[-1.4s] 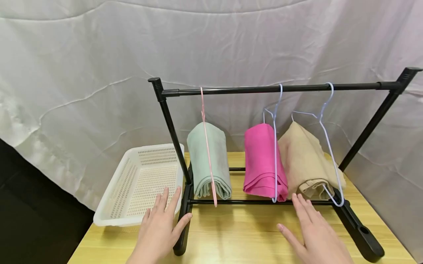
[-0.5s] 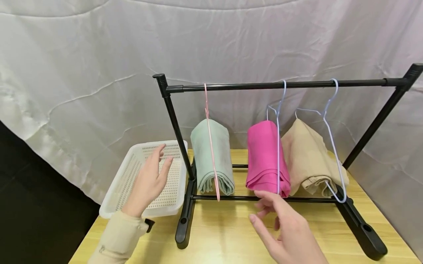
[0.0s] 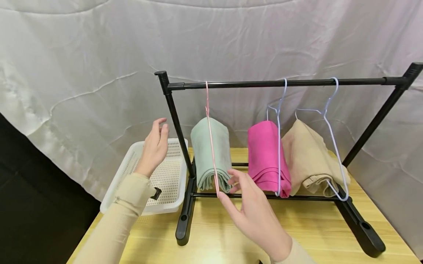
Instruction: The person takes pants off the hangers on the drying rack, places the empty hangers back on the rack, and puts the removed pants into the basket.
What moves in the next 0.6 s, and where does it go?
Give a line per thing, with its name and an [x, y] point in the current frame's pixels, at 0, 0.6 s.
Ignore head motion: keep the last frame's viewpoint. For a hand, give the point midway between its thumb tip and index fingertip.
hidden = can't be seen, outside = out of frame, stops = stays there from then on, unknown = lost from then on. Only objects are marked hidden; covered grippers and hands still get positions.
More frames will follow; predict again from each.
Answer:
left hand: [167, 121] [176, 109]
right hand: [224, 181] [211, 157]

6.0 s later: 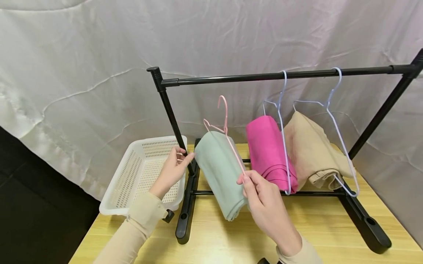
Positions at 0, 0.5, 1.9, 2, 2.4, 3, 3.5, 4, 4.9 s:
pink clothes hanger: [226, 136] [223, 149] [221, 155] [221, 156] [222, 155] [225, 154] [226, 154] [228, 151] [232, 147]
folded mint green pants: [222, 172] [223, 191] [216, 200] [216, 200] [216, 200] [214, 200] [213, 192] [211, 187] [213, 187]
left hand: [190, 152] [198, 156] [203, 171] [204, 171] [204, 173] [205, 169] [207, 159] [203, 157] [200, 162]
right hand: [242, 181] [246, 197] [246, 201] [247, 201] [247, 199] [246, 197] [245, 196] [245, 193] [248, 190]

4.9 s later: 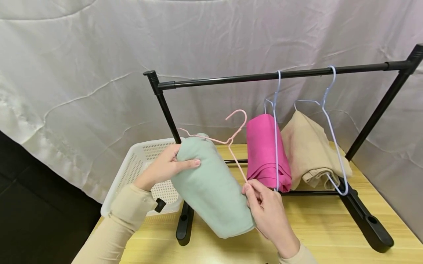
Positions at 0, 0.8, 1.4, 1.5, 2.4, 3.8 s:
pink clothes hanger: [229, 147] [242, 142] [242, 142] [242, 142] [238, 144] [237, 144]
folded mint green pants: [211, 187] [212, 180] [202, 171] [200, 170] [179, 162] [154, 155]
left hand: [197, 162] [194, 159] [181, 158] [178, 157] [157, 149] [127, 143]
right hand: [245, 190] [253, 184] [253, 185] [253, 184] [250, 185] [249, 186]

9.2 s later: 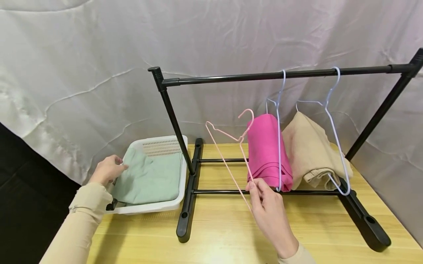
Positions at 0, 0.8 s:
left hand: [125, 164] [149, 139]

